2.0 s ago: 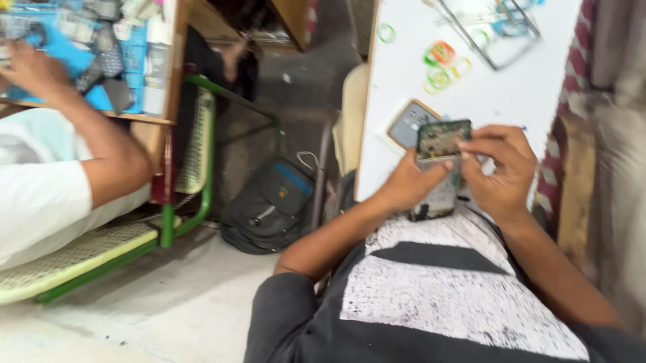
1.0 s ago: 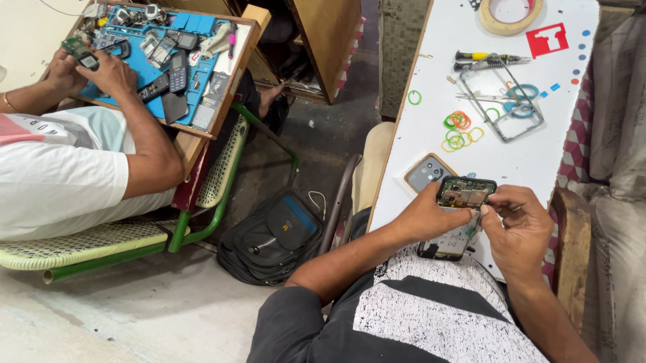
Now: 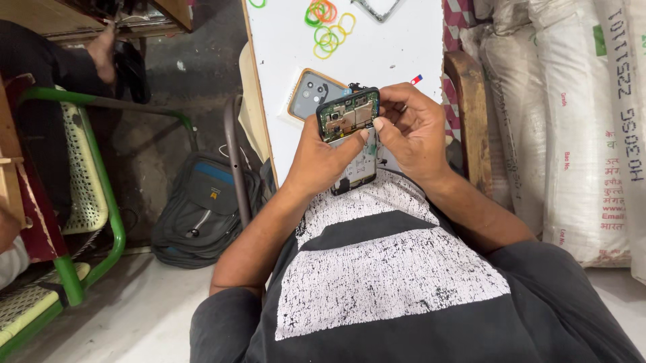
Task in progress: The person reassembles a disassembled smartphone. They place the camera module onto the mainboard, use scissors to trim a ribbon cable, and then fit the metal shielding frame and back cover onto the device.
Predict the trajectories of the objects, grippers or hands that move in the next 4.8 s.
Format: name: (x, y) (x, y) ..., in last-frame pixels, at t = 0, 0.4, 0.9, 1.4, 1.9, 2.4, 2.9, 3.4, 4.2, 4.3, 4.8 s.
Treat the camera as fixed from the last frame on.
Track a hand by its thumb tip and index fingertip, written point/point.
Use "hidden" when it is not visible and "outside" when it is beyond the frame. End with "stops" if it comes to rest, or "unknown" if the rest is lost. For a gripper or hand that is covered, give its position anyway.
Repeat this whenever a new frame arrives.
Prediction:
opened smartphone with exposed board and battery: (350, 140) (347, 140) (347, 142) (352, 147) (350, 142) (349, 138) (345, 143) (345, 149) (348, 161) stops
left hand: (368, 132)/(373, 110) (365, 130)/(357, 114) (366, 131)/(361, 119) (372, 135)/(368, 123) (368, 129)/(366, 114) (365, 137)/(366, 116) (362, 138)/(361, 118) (365, 140)/(363, 125) (369, 150)/(369, 140) (373, 153)/(371, 141) (374, 153)/(375, 140)
right hand: (375, 121)/(376, 96) (373, 123)/(373, 96) (374, 126)/(373, 101) (378, 131)/(390, 96) (377, 127)/(374, 121) (376, 126)/(374, 117) (373, 135)/(372, 125) (373, 144)/(372, 133) (382, 148)/(385, 124) (384, 146)/(390, 122) (385, 151)/(379, 146)

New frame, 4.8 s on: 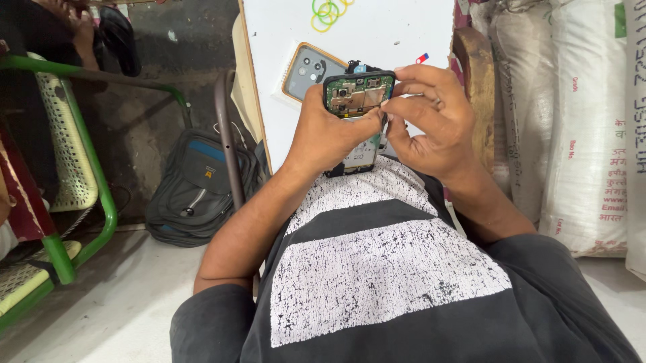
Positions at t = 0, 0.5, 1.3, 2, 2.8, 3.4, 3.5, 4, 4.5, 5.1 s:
opened smartphone with exposed board and battery: (355, 123) (352, 117) (350, 115) (349, 112) (346, 111) (349, 112) (349, 112) (349, 112) (353, 116) (357, 116)
left hand: (380, 111)/(382, 98) (375, 108)/(377, 95) (374, 107)/(376, 93) (373, 102)/(375, 87) (374, 99)/(372, 84) (375, 99)/(375, 87) (376, 100)/(378, 90) (374, 101)/(376, 89) (378, 112)/(378, 97) (379, 112)/(373, 101)
right hand: (392, 109)/(387, 103) (387, 102)/(381, 95) (385, 99)/(392, 89) (384, 93)/(378, 89) (383, 95)/(380, 86) (387, 97)/(386, 88) (387, 97)/(390, 83) (388, 93)/(398, 79) (384, 104)/(385, 77) (384, 112)/(382, 76)

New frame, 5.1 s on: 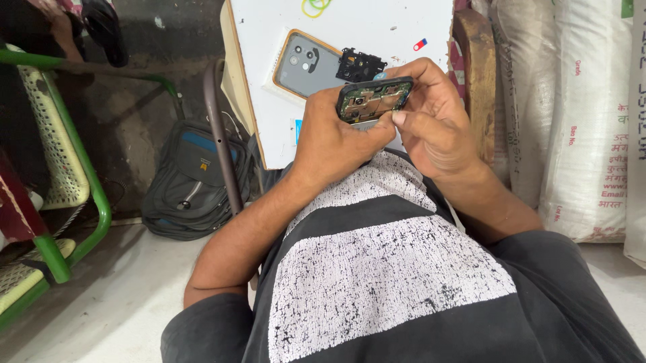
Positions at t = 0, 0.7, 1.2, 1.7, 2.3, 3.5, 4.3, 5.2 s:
opened smartphone with exposed board and battery: (368, 121) (371, 112) (357, 113) (351, 118) (360, 124) (363, 132) (363, 135) (361, 138)
left hand: (392, 117)/(386, 105) (389, 111)/(387, 97) (377, 117)/(374, 94) (370, 115)/(368, 92) (372, 112)/(357, 71) (378, 122)/(363, 80) (374, 132)/(362, 82) (371, 136)/(358, 85)
right hand: (398, 117)/(397, 79) (397, 105)/(401, 79) (385, 97)/(384, 79) (380, 97)/(379, 76) (380, 95)/(378, 79) (383, 102)/(375, 86) (385, 105)/(374, 90) (379, 108)/(372, 98)

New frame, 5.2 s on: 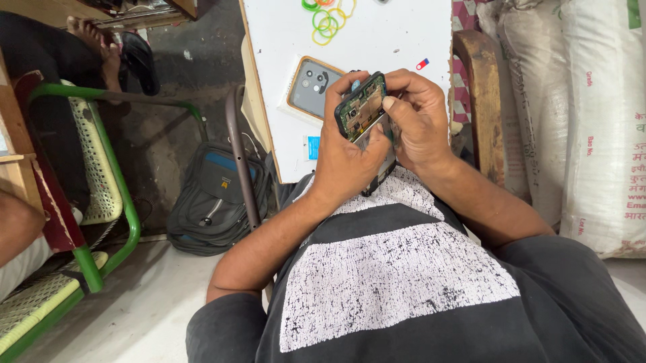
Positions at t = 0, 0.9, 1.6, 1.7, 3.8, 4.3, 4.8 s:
opened smartphone with exposed board and battery: (367, 132) (351, 138) (316, 114) (317, 111) (229, 55) stops
left hand: (378, 129)/(362, 77) (361, 132)/(350, 83) (315, 103)/(318, 75) (312, 97)/(310, 67) (158, 60)/(226, 14) (170, 49)/(229, 8) (141, 55)/outside
right hand: (386, 101)/(378, 91) (376, 114)/(374, 95) (363, 131)/(353, 101) (355, 134)/(348, 98) unknown

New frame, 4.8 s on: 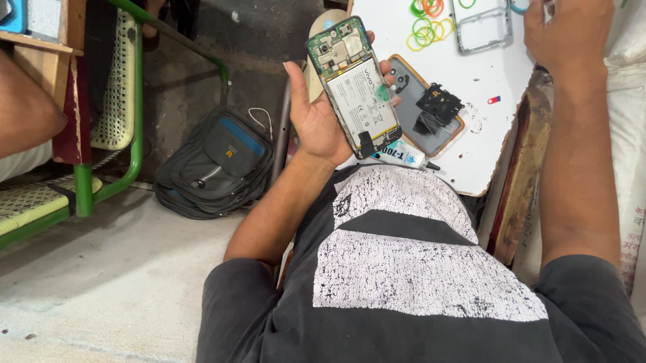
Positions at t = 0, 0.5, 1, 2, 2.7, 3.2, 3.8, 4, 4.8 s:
opened smartphone with exposed board and battery: (353, 88) (355, 91) (358, 86) (371, 89) (376, 112) (375, 118) (366, 119) (365, 119) (404, 136)
blue-handled scissors: (517, 5) (524, 7) outside outside outside outside outside outside (481, 103)
left hand: (282, 66)/(367, 39) (301, 60)/(374, 42) (299, 53)/(377, 36) (313, 46)/(396, 34) (324, 73)/(404, 65) (324, 79)/(402, 70) (314, 83)/(391, 72) (314, 83)/(389, 73) (377, 114)/(444, 98)
right hand: (540, 4)/(540, 3) (531, 14)/(542, 0) (536, 12)/outside outside outside outside outside outside (452, 115)/(469, 84)

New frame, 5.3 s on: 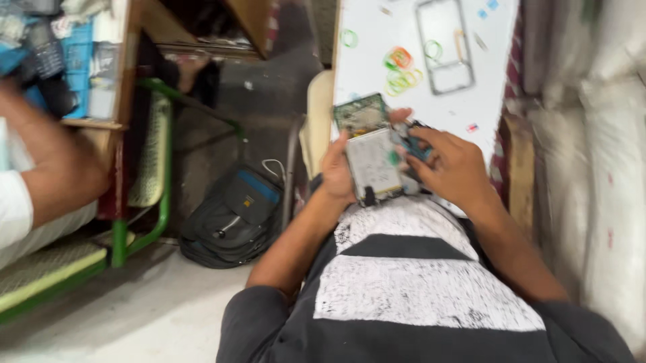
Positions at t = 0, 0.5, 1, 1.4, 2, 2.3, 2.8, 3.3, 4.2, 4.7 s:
opened smartphone with exposed board and battery: (370, 149) (374, 144) (382, 149) (381, 145) (389, 151) (391, 150) (372, 135) (362, 131) (365, 130) (376, 136)
blue-handled scissors: (414, 144) (419, 142) (425, 112) (430, 110) (438, 111) (436, 111) (418, 93) (393, 79) (400, 87) (407, 94)
left hand: (340, 129)/(398, 116) (345, 122)/(398, 106) (358, 132)/(407, 123) (371, 135)/(402, 112) (389, 151)/(410, 118) (390, 145)/(412, 116) (356, 124)/(391, 99) (363, 131)/(376, 98) (385, 131)/(378, 99) (394, 139)/(388, 108)
right hand: (409, 160)/(414, 133) (415, 156)/(417, 127) (431, 130)/(437, 102) (426, 138)/(440, 99) (447, 80)/(455, 76) (445, 75)/(449, 79) (447, 98)/(451, 98) (398, 151)/(407, 146) (392, 172)/(398, 166) (401, 131)/(403, 129)

